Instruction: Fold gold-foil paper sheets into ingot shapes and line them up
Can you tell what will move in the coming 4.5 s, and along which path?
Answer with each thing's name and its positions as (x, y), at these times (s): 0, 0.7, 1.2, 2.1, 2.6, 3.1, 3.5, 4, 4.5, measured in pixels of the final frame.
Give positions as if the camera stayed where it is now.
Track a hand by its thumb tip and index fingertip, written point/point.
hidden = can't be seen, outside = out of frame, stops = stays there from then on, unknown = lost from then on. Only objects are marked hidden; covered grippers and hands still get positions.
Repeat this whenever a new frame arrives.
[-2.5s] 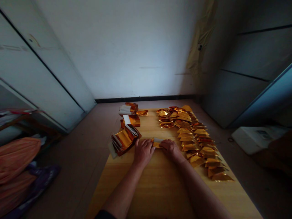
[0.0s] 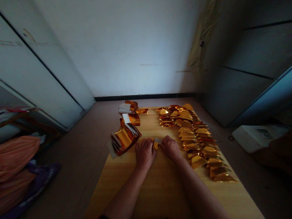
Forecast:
right hand: (162, 143)/(163, 144) (163, 144)/(162, 145) (163, 144)/(162, 144) (160, 148)/(160, 150) (163, 146)/(160, 146) (162, 145)/(157, 142) (161, 148)/(157, 143) (157, 151)/(156, 143) (158, 150)/(156, 149)

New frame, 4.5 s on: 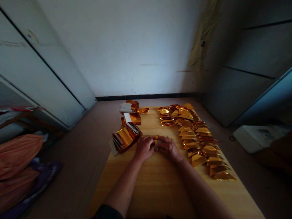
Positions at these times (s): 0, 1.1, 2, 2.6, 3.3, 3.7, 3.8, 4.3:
right hand: (158, 148)/(156, 147) (157, 146)/(157, 147) (158, 146)/(158, 146) (159, 144)/(158, 145) (160, 145)/(159, 146) (164, 146)/(160, 141) (163, 145)/(159, 138) (160, 146)/(157, 143)

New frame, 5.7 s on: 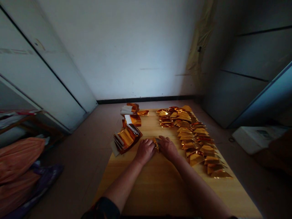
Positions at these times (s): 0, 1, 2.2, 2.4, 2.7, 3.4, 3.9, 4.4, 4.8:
left hand: (155, 148)/(155, 147) (156, 148)/(159, 143) (154, 149)/(157, 144) (155, 150)/(158, 145) (155, 149)/(156, 146) (156, 149)/(156, 147) (154, 146)/(156, 147) (154, 146)/(155, 147) (153, 143)/(156, 143)
right hand: (161, 146)/(157, 144) (161, 146)/(158, 140) (162, 149)/(162, 152) (163, 149)/(163, 151) (163, 150)/(163, 150) (163, 148)/(162, 148) (163, 148)/(162, 149) (163, 147)/(162, 148) (164, 146)/(163, 146)

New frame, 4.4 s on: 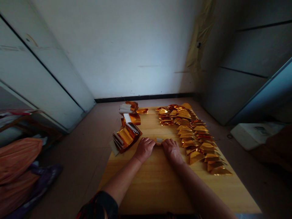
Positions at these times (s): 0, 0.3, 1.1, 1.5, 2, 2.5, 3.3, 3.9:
left hand: (154, 144)/(155, 145) (153, 141)/(156, 141) (153, 141)/(156, 139) (152, 142)/(155, 142) (154, 146)/(155, 148) (154, 144)/(156, 146) (154, 141)/(156, 140) (156, 141)/(158, 141)
right hand: (163, 146)/(162, 146) (164, 144)/(163, 145) (166, 142)/(164, 143) (165, 143)/(164, 144) (165, 145)/(164, 146) (165, 144)/(165, 146) (166, 142)/(167, 143) (165, 140)/(167, 142)

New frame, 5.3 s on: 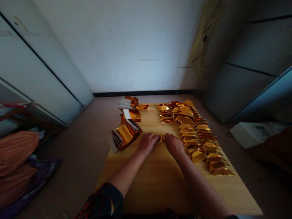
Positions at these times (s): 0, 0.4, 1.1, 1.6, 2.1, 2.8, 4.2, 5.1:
left hand: (156, 139)/(158, 138) (157, 139)/(158, 138) (157, 144)/(156, 145) (157, 143)/(164, 142) (157, 145)/(165, 145) (158, 146)/(164, 145) (158, 144)/(163, 144) (156, 140)/(160, 136)

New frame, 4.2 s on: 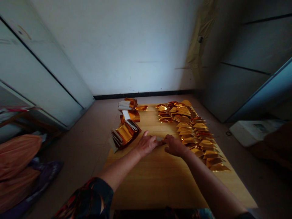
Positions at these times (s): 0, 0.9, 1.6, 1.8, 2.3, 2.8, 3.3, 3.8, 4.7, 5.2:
left hand: (156, 144)/(162, 143) (155, 140)/(159, 135) (156, 139)/(156, 136) (156, 140)/(155, 140) (154, 142)/(155, 142) (154, 141)/(154, 141) (153, 141)/(155, 140) (154, 141)/(155, 141) (153, 141)/(153, 144) (152, 140)/(152, 143)

